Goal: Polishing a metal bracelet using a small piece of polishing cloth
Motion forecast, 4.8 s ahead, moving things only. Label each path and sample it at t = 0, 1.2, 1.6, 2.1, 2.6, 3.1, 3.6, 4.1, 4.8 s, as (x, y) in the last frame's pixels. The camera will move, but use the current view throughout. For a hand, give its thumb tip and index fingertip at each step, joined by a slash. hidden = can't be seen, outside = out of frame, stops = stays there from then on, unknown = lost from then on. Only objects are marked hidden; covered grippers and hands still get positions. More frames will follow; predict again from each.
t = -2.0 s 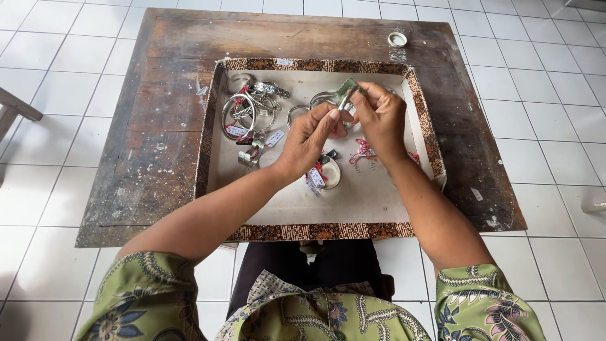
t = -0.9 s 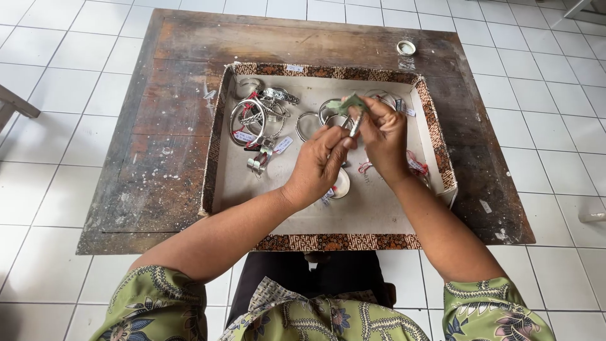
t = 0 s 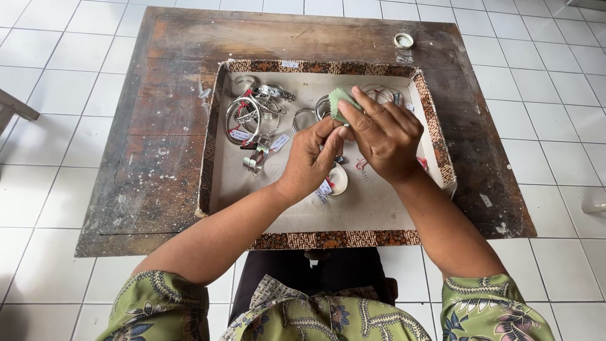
small green polishing cloth: (341, 102) (341, 104) (350, 94) (342, 95) (331, 107) (348, 95) (350, 95) (351, 96) (343, 98)
thin silver bangle: (345, 125) (363, 117) (354, 115) (349, 120) (362, 117) (352, 114) (357, 114) (355, 112) (350, 120)
left hand: (343, 129)/(350, 141) (353, 137)/(356, 146) (345, 128)/(356, 134) (343, 127)/(351, 137) (349, 141)/(352, 144) (343, 129)/(354, 139) (345, 134)/(352, 144) (345, 131)/(352, 149) (343, 130)/(349, 143)
right hand: (340, 123)/(339, 102) (341, 99)/(343, 116) (358, 98)/(354, 89) (359, 105)/(349, 91) (337, 107)/(334, 111) (357, 97)/(352, 88) (356, 97)/(352, 92) (352, 97)/(352, 93) (359, 104)/(348, 93)

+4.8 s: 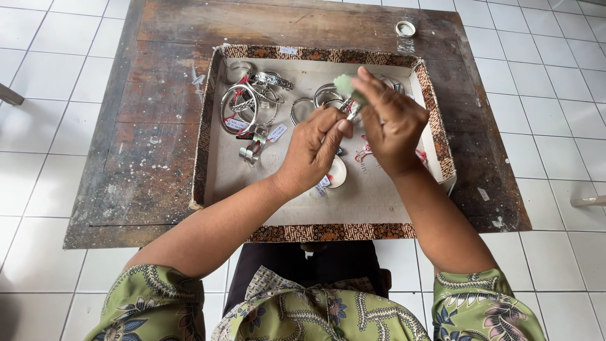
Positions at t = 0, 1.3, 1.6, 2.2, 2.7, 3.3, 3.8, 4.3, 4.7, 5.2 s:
small green polishing cloth: (347, 87) (350, 89) (338, 95) (339, 93) (339, 97) (338, 90) (334, 98) (339, 92) (336, 92) (353, 86)
left hand: (346, 120)/(351, 134) (345, 129)/(350, 141) (348, 124)/(351, 139) (341, 117)/(349, 132) (341, 120)/(348, 139) (340, 116)/(350, 132) (333, 115)/(344, 130) (337, 111)/(345, 124) (339, 115)/(345, 126) (344, 117)/(355, 127)
right hand: (363, 94)/(352, 82) (355, 90)/(349, 86) (346, 96)/(345, 106) (358, 101)/(344, 88) (340, 100)/(341, 112) (356, 98)/(343, 83) (339, 107)/(336, 114) (353, 98)/(343, 85) (341, 103)/(337, 105) (358, 87)/(354, 78)

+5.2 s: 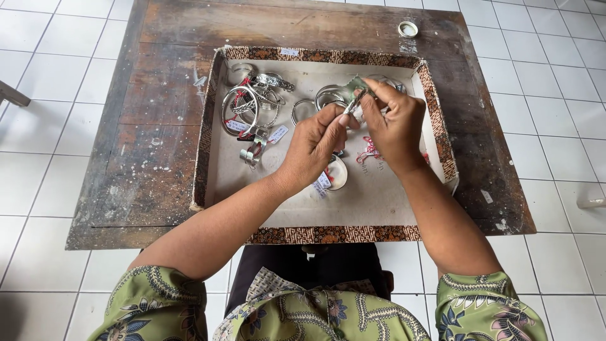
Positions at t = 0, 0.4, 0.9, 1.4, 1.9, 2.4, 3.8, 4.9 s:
small green polishing cloth: (354, 88) (349, 87) (345, 92) (339, 92) (329, 99) (381, 102) (404, 111) (364, 87)
thin silver bangle: (352, 104) (354, 109) (356, 105) (348, 114) (355, 103) (321, 78) (336, 117) (333, 128)
patterned silver cuff bracelet: hidden hidden hidden hidden hidden hidden (392, 110) (323, 89)
left hand: (346, 119)/(356, 129) (348, 121)/(356, 133) (353, 125)/(360, 138) (346, 121)/(355, 134) (343, 126)/(350, 133) (320, 99)/(333, 104) (341, 146)/(342, 139) (331, 103)/(336, 95)
right hand: (360, 89)/(356, 80) (361, 94)/(354, 79) (347, 93)/(341, 93) (353, 100)/(345, 83) (344, 110)/(337, 114) (390, 109)/(386, 101) (389, 118)/(386, 111) (374, 87)/(368, 81)

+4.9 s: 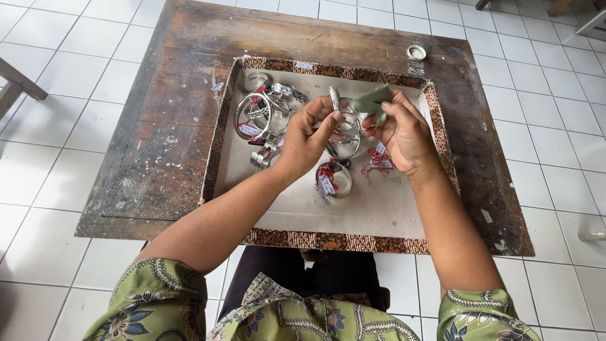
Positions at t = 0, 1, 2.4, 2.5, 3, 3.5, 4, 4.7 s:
small green polishing cloth: (373, 101) (389, 87) (358, 109) (364, 103) (369, 101) (358, 107) (348, 124) (364, 115)
patterned silver cuff bracelet: (335, 100) (333, 96) (379, 132) (378, 129) (372, 133) (371, 117) (366, 120) (362, 133)
left hand: (341, 113)/(346, 107) (326, 106)/(334, 87) (367, 149)/(371, 145) (369, 146)/(373, 140) (376, 153)/(361, 94) (370, 155)/(360, 100) (363, 151)/(361, 96) (366, 153)/(357, 104)
right hand: (383, 103)/(378, 96) (399, 89)/(400, 89) (359, 112)/(363, 106) (364, 105)/(363, 110) (372, 105)/(373, 98) (355, 111)/(372, 107) (338, 122)/(356, 116) (367, 112)/(381, 112)

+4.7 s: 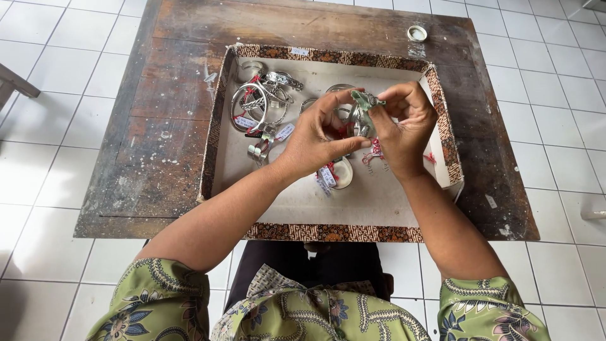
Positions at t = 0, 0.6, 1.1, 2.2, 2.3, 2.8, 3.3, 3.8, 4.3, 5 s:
small green polishing cloth: (365, 102) (343, 115) (345, 121) (349, 136) (344, 127) (349, 105) (348, 105) (346, 134) (343, 103) (347, 139)
left hand: (367, 142)/(357, 91) (366, 142)/(359, 87) (363, 145)/(364, 95) (356, 153)/(364, 104) (359, 149)/(360, 99) (360, 122)/(354, 126) (366, 146)/(352, 106) (355, 150)/(361, 104) (362, 128)/(355, 119) (358, 153)/(359, 109)
right hand: (368, 99)/(382, 99) (350, 109)/(355, 110) (343, 115)/(352, 118) (342, 119)/(344, 116) (340, 114)/(349, 112) (360, 107)/(368, 112) (357, 102)/(369, 101) (337, 121)/(341, 112) (355, 105)/(367, 107) (333, 127)/(338, 120)

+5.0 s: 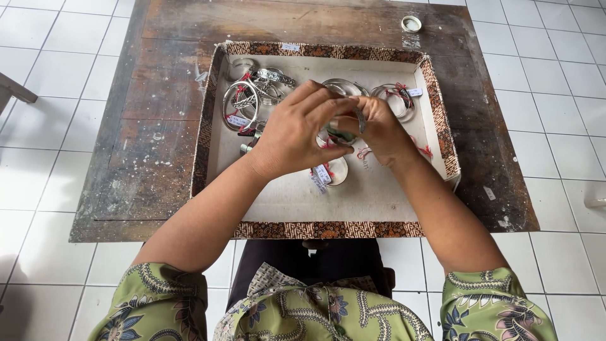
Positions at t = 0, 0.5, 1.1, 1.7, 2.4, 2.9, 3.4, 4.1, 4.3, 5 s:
small green polishing cloth: (342, 135) (335, 102) (339, 111) (357, 139) (342, 131) (330, 104) (340, 119) (348, 133) (340, 121) (341, 114)
patterned silver cuff bracelet: (359, 119) (348, 117) (352, 109) (367, 127) (360, 122) (342, 106) (349, 103) (360, 118) (359, 112) (360, 102)
left hand: (353, 149)/(352, 105) (355, 133)/(344, 117) (358, 145)/(355, 88) (341, 128)/(370, 107) (344, 140)/(362, 102) (348, 123)/(337, 85) (347, 127)/(360, 75) (342, 127)/(365, 104) (352, 130)/(361, 90) (362, 139)/(354, 83)
right hand: (328, 123)/(333, 117) (349, 100)/(357, 102) (339, 105)/(352, 101) (353, 121)/(345, 122) (333, 118)/(337, 122) (340, 99)/(350, 101) (344, 114)/(342, 111) (329, 107)/(334, 116) (336, 103)/(341, 115) (336, 98)/(339, 126)

